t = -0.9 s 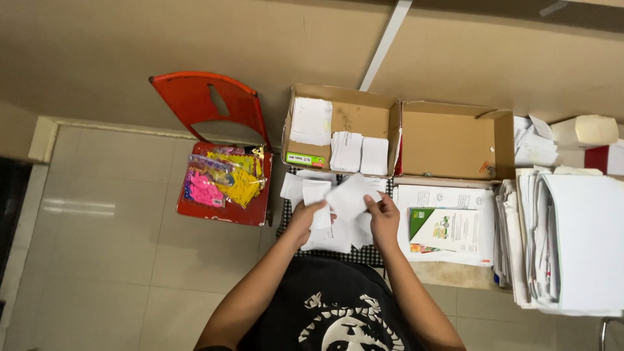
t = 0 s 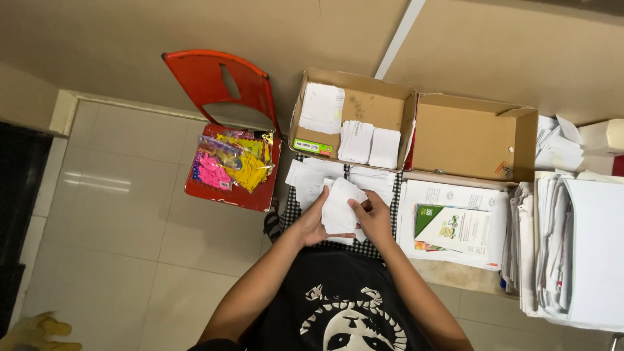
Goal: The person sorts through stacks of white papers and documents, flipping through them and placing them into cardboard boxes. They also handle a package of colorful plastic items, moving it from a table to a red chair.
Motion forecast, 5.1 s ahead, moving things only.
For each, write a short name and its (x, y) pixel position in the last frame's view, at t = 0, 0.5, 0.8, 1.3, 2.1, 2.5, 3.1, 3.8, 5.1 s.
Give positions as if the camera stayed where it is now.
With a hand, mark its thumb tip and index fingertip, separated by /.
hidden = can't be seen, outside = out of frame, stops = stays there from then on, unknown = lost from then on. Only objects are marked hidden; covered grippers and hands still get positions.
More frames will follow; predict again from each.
stack of white paper slips: (340, 207) (281, 191) (274, 193) (277, 190) (306, 192) (312, 198) (333, 186) (346, 192) (354, 187)
left hand: (324, 185)/(351, 196) (286, 191)/(296, 192) (280, 192)/(287, 195) (284, 191)/(289, 196) (302, 177)/(320, 188) (309, 196)/(323, 200) (332, 182)/(331, 174) (342, 194)/(329, 179) (341, 183)/(340, 176)
right hand: (352, 200)/(355, 194) (325, 201)/(337, 190) (304, 219)/(321, 192) (326, 202)/(331, 194) (304, 218)/(305, 219) (315, 200)/(325, 188) (337, 198)/(349, 179) (352, 210)/(354, 201) (366, 195)/(375, 183)

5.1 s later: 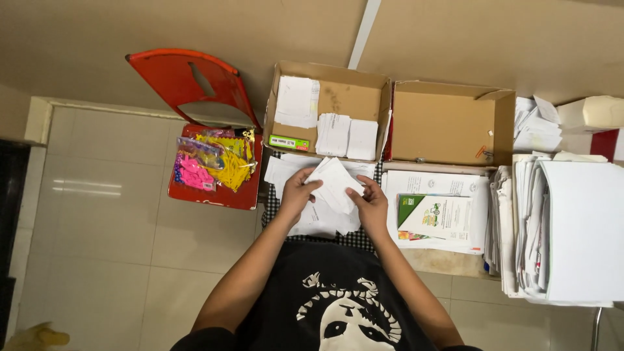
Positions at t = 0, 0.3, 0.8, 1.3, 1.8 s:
stack of white paper slips: (334, 183) (332, 184) (328, 173) (331, 170) (357, 112)
left hand: (321, 181)/(320, 173) (319, 176)/(320, 166) (319, 170)/(319, 156) (328, 171)/(333, 157) (343, 115)/(343, 103)
right hand: (348, 190)/(356, 178) (345, 188)/(354, 176) (328, 192)/(358, 157) (337, 197)/(337, 149) (373, 115)/(389, 81)

